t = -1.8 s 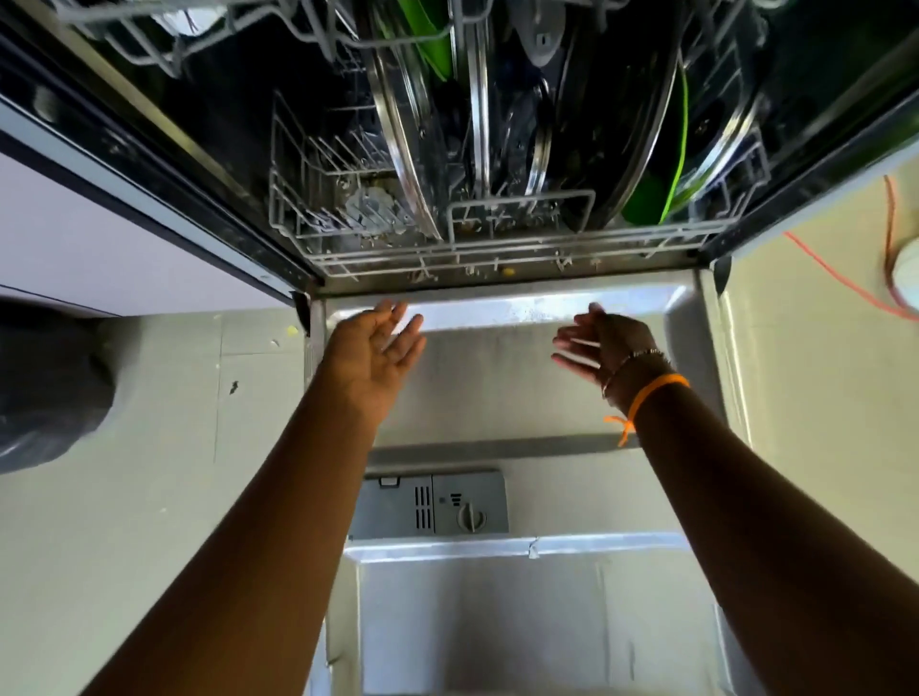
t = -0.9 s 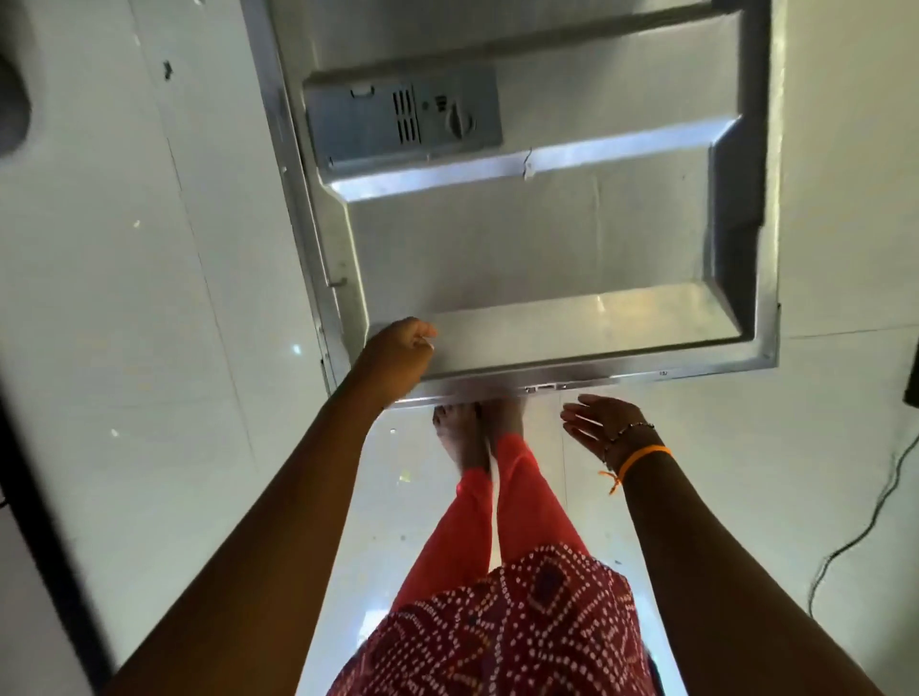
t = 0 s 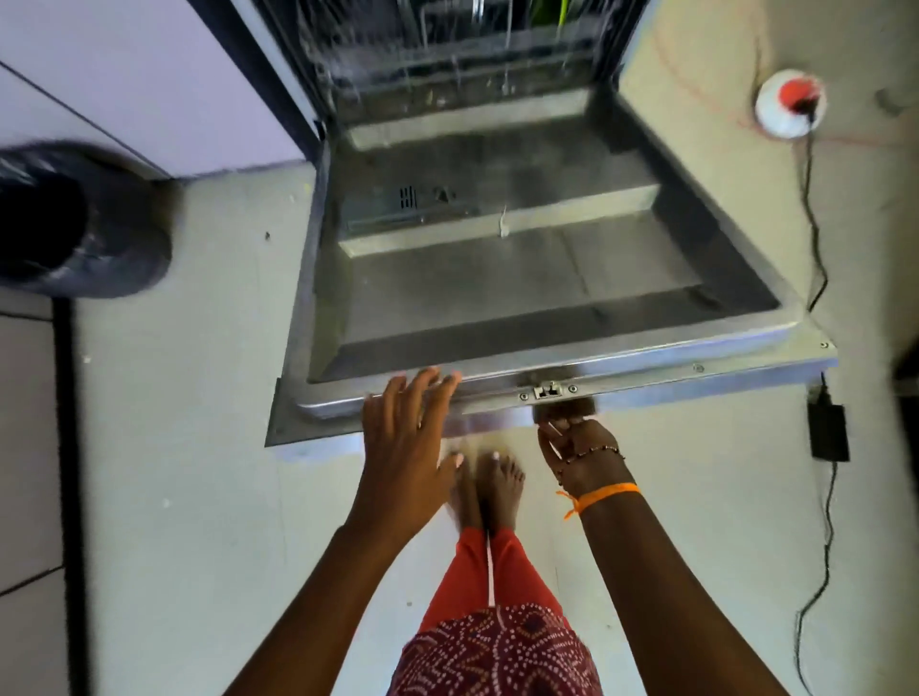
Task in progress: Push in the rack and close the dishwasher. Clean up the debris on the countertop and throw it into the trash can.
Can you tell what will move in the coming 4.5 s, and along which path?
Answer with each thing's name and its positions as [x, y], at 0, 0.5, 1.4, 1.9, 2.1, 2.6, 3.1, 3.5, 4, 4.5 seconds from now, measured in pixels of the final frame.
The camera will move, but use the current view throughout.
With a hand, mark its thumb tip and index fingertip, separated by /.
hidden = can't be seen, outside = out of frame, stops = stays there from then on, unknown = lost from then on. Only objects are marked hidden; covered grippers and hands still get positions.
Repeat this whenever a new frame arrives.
stainless steel dishwasher door: [517, 265] [550, 74] outside outside outside outside stops
left hand: [458, 463]/[449, 385] [368, 161]/outside outside outside outside unknown
right hand: [565, 428]/[555, 416] [598, 58]/[573, 73] outside outside outside unknown

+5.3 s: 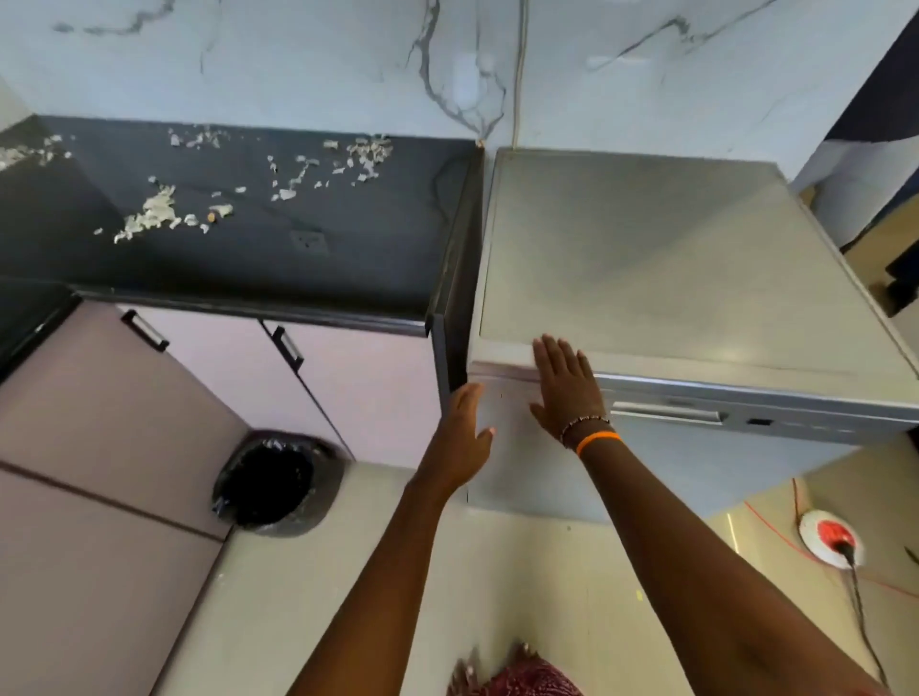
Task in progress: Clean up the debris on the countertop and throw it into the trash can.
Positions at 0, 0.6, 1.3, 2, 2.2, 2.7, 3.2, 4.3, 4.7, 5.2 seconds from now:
pile of garlic peels: [230, 194] [230, 194] [230, 194] [230, 194] [230, 194] [230, 194] [230, 194] [230, 194] [247, 182] [265, 184]
left hand: [493, 424]/[480, 379] [479, 418]/[460, 387] [493, 453]/[482, 415] [532, 493]/[509, 441] [533, 491]/[508, 441] [482, 430]/[443, 385] [318, 313]/[283, 281] [297, 202]/[265, 170] [314, 178]/[283, 145] [313, 172]/[277, 137]
right hand: [530, 396]/[540, 334] [513, 391]/[544, 341] [529, 413]/[545, 365] [545, 476]/[576, 432] [543, 480]/[574, 436] [487, 429]/[510, 380] [358, 319]/[365, 279] [296, 163]/[307, 136] [344, 144]/[372, 137] [368, 126]/[385, 124]

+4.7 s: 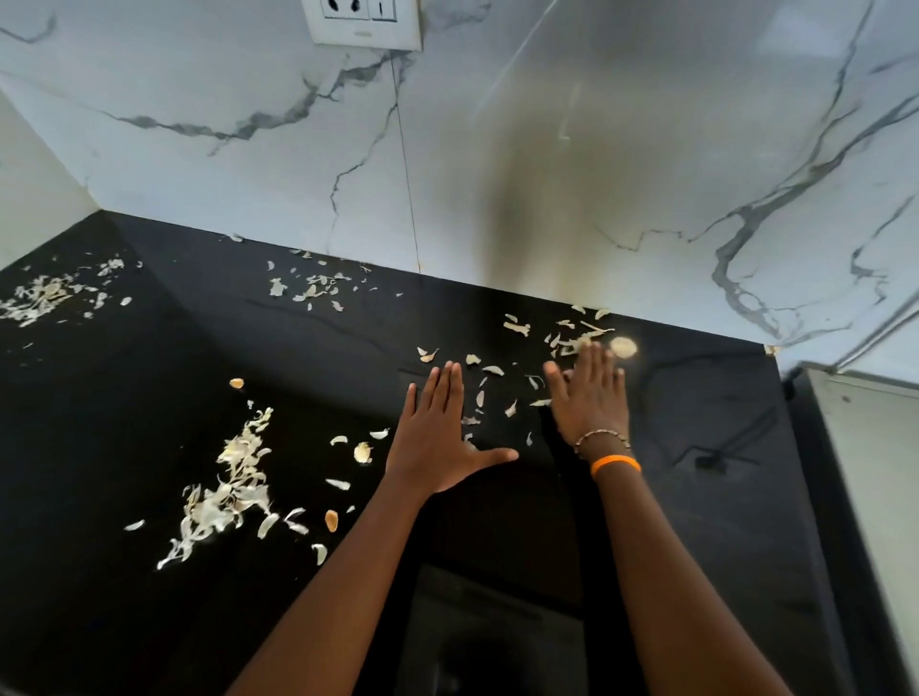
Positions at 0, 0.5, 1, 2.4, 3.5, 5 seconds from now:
pile of garlic peels: [388, 423] [411, 413] [410, 405] [396, 436] [284, 452] [263, 428]
left hand: [515, 451]/[453, 361] [513, 438]/[450, 357] [485, 407]/[433, 354] [343, 404]/[339, 362] [78, 537]/[63, 498] [224, 498]/[172, 414]
right hand: [553, 364]/[592, 342] [587, 321]/[604, 310] [528, 310]/[531, 300] [472, 378]/[474, 354] [210, 542]/[226, 483] [350, 457]/[416, 435]

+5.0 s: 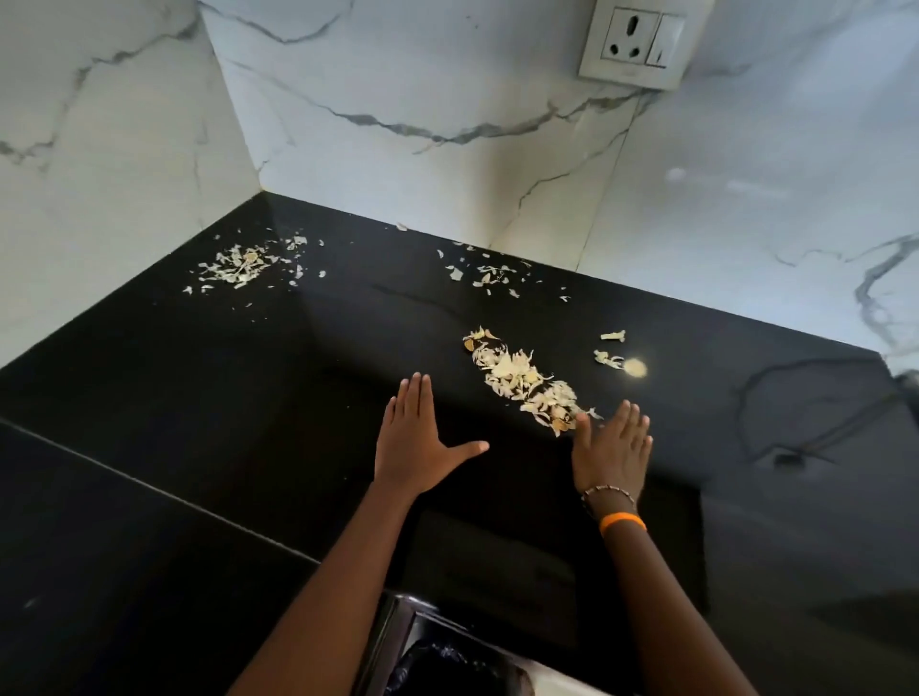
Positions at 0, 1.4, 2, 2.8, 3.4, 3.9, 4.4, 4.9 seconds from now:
pile of garlic peels: [524, 383] [454, 358] [427, 325] [430, 325] [428, 327] [431, 321] [425, 325] [401, 357]
left hand: [487, 439]/[422, 369] [455, 348]/[398, 319] [423, 315]/[374, 290] [431, 321]/[378, 292] [429, 317]/[374, 286] [431, 318]/[376, 289] [427, 319]/[375, 285] [333, 313]/[289, 292]
right hand: [583, 414]/[629, 401] [468, 382]/[520, 337] [500, 288]/[533, 266] [460, 280]/[463, 262] [438, 251]/[436, 236] [467, 256]/[458, 251] [443, 268]/[430, 274] [419, 312]/[430, 288]

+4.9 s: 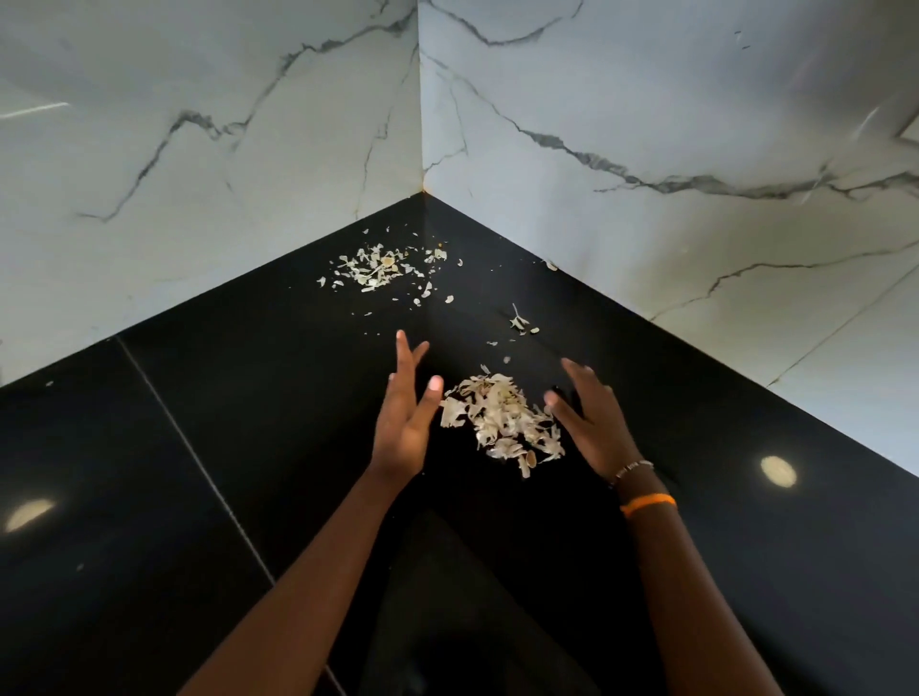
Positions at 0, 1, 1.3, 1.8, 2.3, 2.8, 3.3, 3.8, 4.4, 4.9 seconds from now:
pile of garlic peels: [503, 418] [476, 389] [489, 375] [489, 375] [489, 375] [487, 363] [485, 365] [454, 279] [507, 356] [505, 359]
left hand: [439, 375]/[403, 329] [322, 384]/[281, 339] [287, 375]/[236, 347] [293, 362]/[284, 330] [297, 323]/[250, 303] [305, 327]/[262, 303] [342, 333]/[325, 301] [357, 302]/[331, 273] [357, 306]/[339, 275] [343, 318]/[328, 293]
right hand: [539, 390]/[563, 360] [382, 458]/[390, 397] [321, 456]/[318, 401] [307, 352]/[307, 314] [304, 307]/[299, 270] [351, 289]/[388, 261] [366, 354]/[406, 340] [345, 244]/[358, 217] [431, 295]/[472, 272] [367, 311]/[393, 275]

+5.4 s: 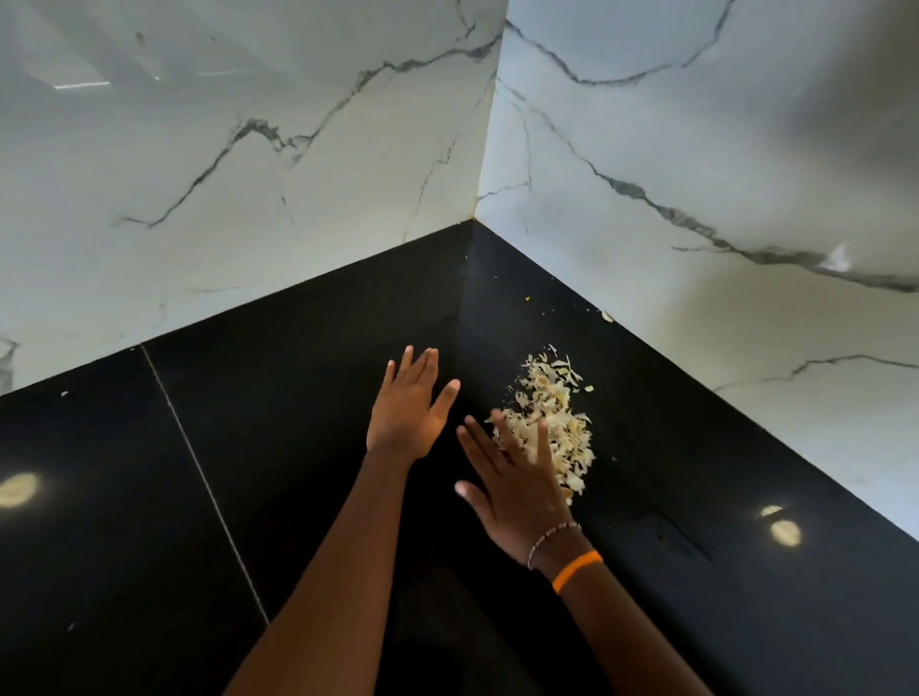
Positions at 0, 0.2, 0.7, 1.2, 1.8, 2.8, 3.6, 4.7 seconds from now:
pile of garlic peels: [550, 428] [549, 412] [525, 411] [527, 412] [525, 414] [526, 409] [515, 447] [500, 627]
left hand: [450, 379]/[431, 345] [481, 408]/[457, 367] [504, 374]/[458, 334] [507, 364]/[469, 320] [501, 357]/[458, 313] [496, 350]/[450, 309] [479, 345]/[456, 315] [503, 570]/[511, 532]
right hand: [464, 473]/[476, 448] [519, 453]/[542, 413] [554, 344]/[571, 324] [552, 316]/[538, 301] [506, 283]/[500, 275] [537, 315]/[523, 305] [481, 353]/[467, 324] [512, 567]/[505, 507]

